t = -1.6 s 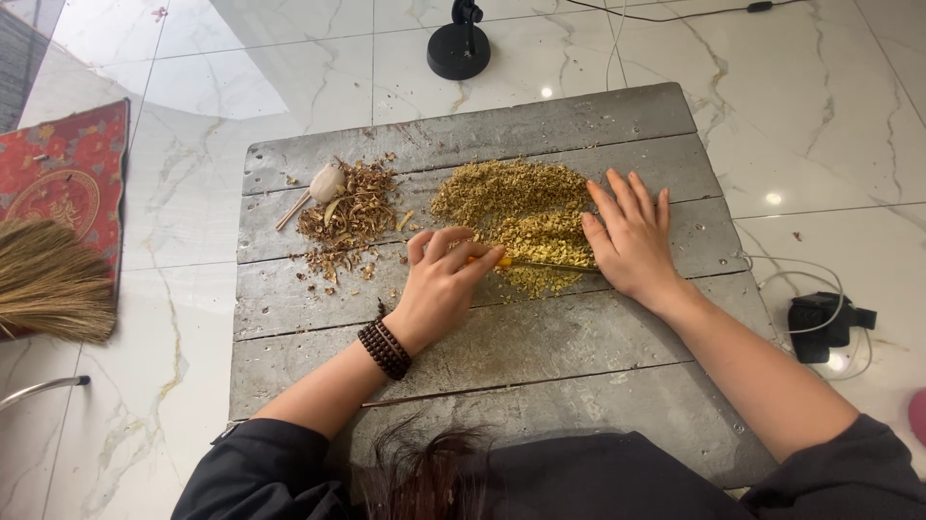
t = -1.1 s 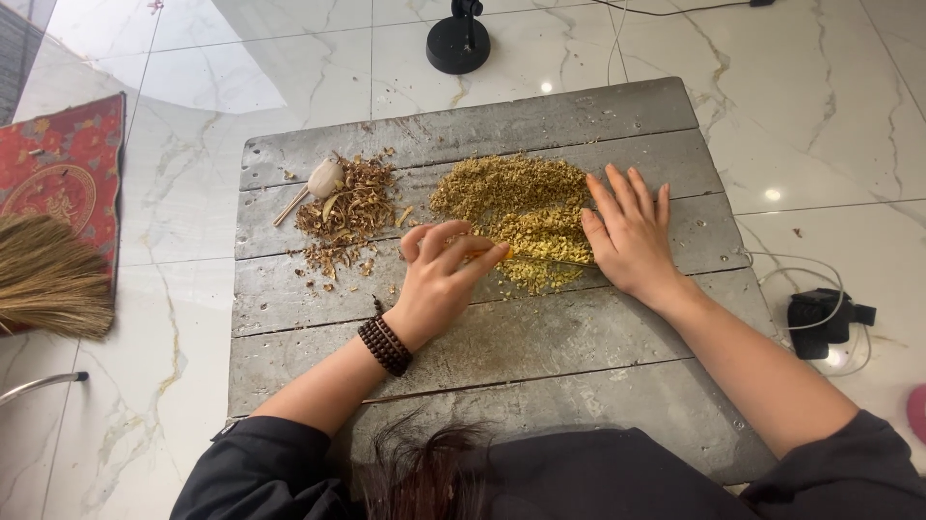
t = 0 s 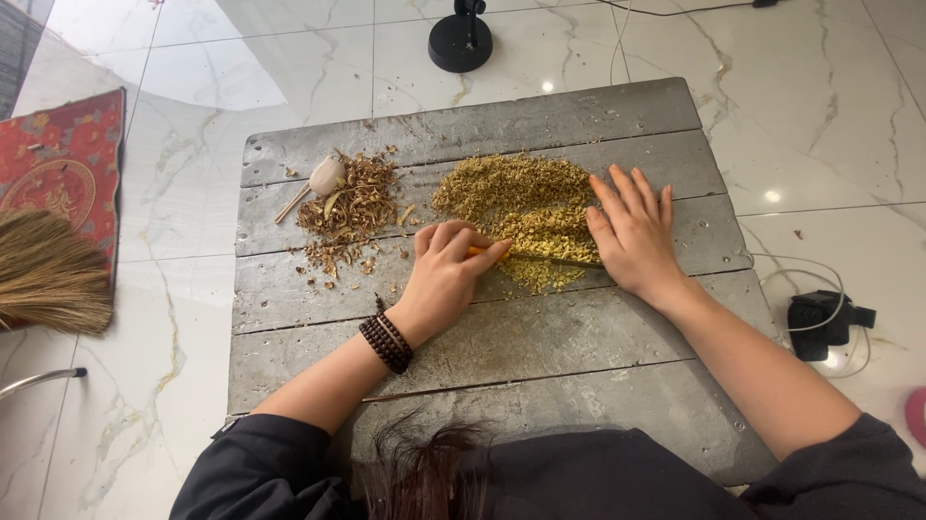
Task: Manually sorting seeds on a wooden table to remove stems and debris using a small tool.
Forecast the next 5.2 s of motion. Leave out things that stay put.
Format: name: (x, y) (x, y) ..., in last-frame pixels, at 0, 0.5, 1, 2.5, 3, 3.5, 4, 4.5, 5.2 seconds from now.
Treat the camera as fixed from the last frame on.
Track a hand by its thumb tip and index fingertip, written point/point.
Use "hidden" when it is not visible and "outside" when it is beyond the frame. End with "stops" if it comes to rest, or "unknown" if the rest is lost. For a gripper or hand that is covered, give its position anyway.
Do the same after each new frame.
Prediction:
left hand: (491, 254)/(508, 249) (492, 250)/(507, 220) (489, 252)/(505, 254) (486, 251)/(503, 248) (491, 250)/(505, 246) (490, 255)/(505, 252) (491, 256)/(505, 254) (490, 254)/(509, 252) (485, 250)/(508, 246)

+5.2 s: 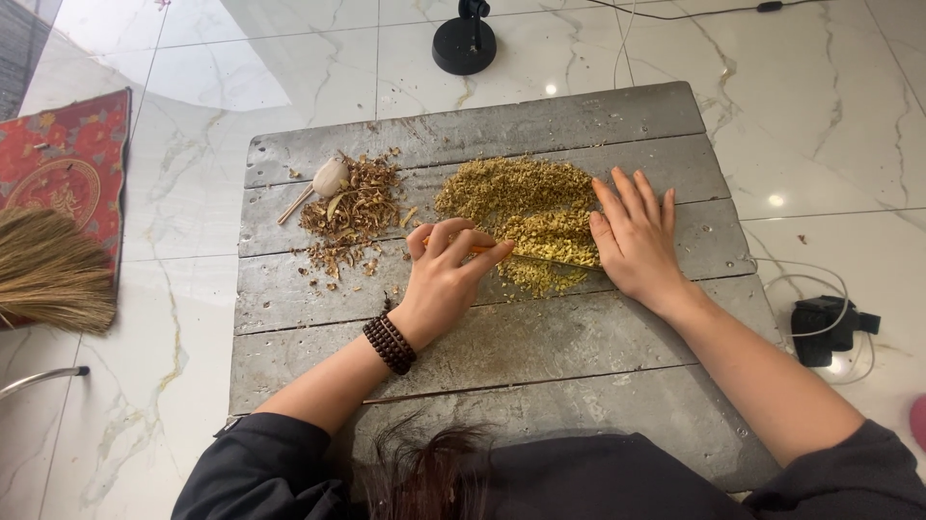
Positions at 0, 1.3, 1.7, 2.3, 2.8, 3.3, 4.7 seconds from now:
left hand: (487, 253)/(509, 249) (499, 255)/(512, 252) (497, 262)/(511, 254) (497, 264)/(512, 253) (495, 258)/(507, 254) (498, 259)/(513, 254) (498, 274)/(503, 266)

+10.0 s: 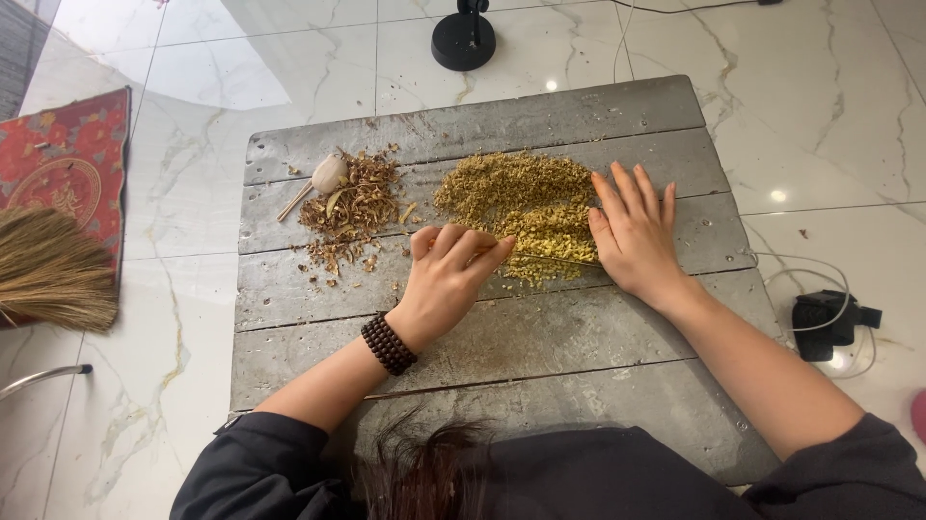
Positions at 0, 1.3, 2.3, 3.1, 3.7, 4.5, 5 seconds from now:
small knife with yellow-orange handle: (522, 254) (523, 266) (525, 257) (521, 264) (521, 264) (525, 268) (527, 277)
left hand: (495, 251)/(511, 245) (493, 269)/(505, 264) (498, 255)/(514, 250) (492, 264)/(507, 258) (492, 268)/(504, 261) (493, 267)/(511, 260) (505, 279)/(515, 275)

